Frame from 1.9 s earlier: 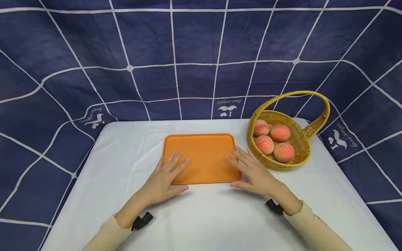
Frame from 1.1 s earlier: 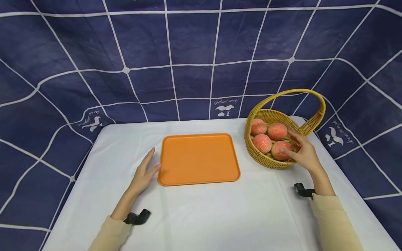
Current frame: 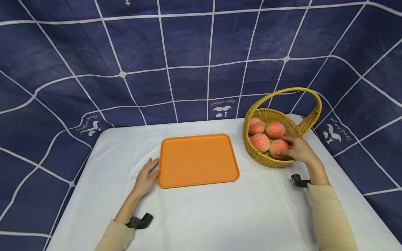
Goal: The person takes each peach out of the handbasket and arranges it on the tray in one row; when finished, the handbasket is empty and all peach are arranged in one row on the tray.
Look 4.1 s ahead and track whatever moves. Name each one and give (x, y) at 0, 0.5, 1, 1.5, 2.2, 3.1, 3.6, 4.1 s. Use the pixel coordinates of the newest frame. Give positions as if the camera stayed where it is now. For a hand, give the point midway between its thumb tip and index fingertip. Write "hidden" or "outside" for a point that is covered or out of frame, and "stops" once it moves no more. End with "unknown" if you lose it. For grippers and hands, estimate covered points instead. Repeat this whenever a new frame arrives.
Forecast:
pink peach: (279, 149) (279, 148) (286, 143) (263, 144) (196, 147) (169, 154) stops
right hand: (279, 145) (279, 145) (289, 141) (266, 143) (193, 145) (163, 152) (160, 153) (165, 151)

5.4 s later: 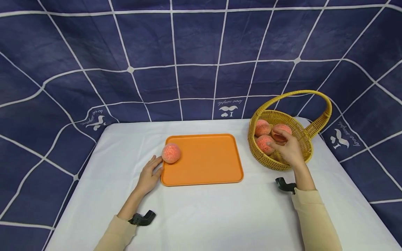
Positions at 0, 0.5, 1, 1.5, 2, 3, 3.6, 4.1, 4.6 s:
pink peach: (265, 144) (265, 144) (265, 144) (267, 143) (273, 140) (198, 148) (191, 151) stops
right hand: (272, 136) (268, 139) (266, 141) (270, 140) (275, 136) (197, 144) (188, 148) stops

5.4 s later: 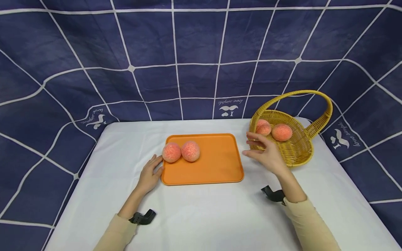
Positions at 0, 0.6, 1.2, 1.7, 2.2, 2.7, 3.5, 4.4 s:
pink peach: (281, 132) (281, 132) (281, 132) (281, 132) (287, 124) (279, 135) (219, 146) (209, 149)
right hand: (244, 144) (294, 119) (288, 122) (283, 126) (289, 119) (281, 131) (218, 144) (204, 147)

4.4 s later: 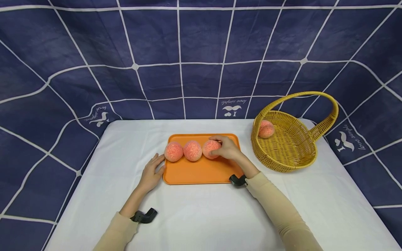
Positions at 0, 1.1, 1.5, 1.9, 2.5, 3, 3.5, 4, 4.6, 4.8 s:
pink peach: (266, 129) (266, 129) (266, 129) (266, 129) (266, 129) (266, 129) (275, 124) (285, 133) (251, 144) (241, 146)
right hand: (207, 147) (236, 142) (280, 118) (276, 115) (268, 123) (266, 126) (278, 119) (289, 129) (254, 142) (243, 144)

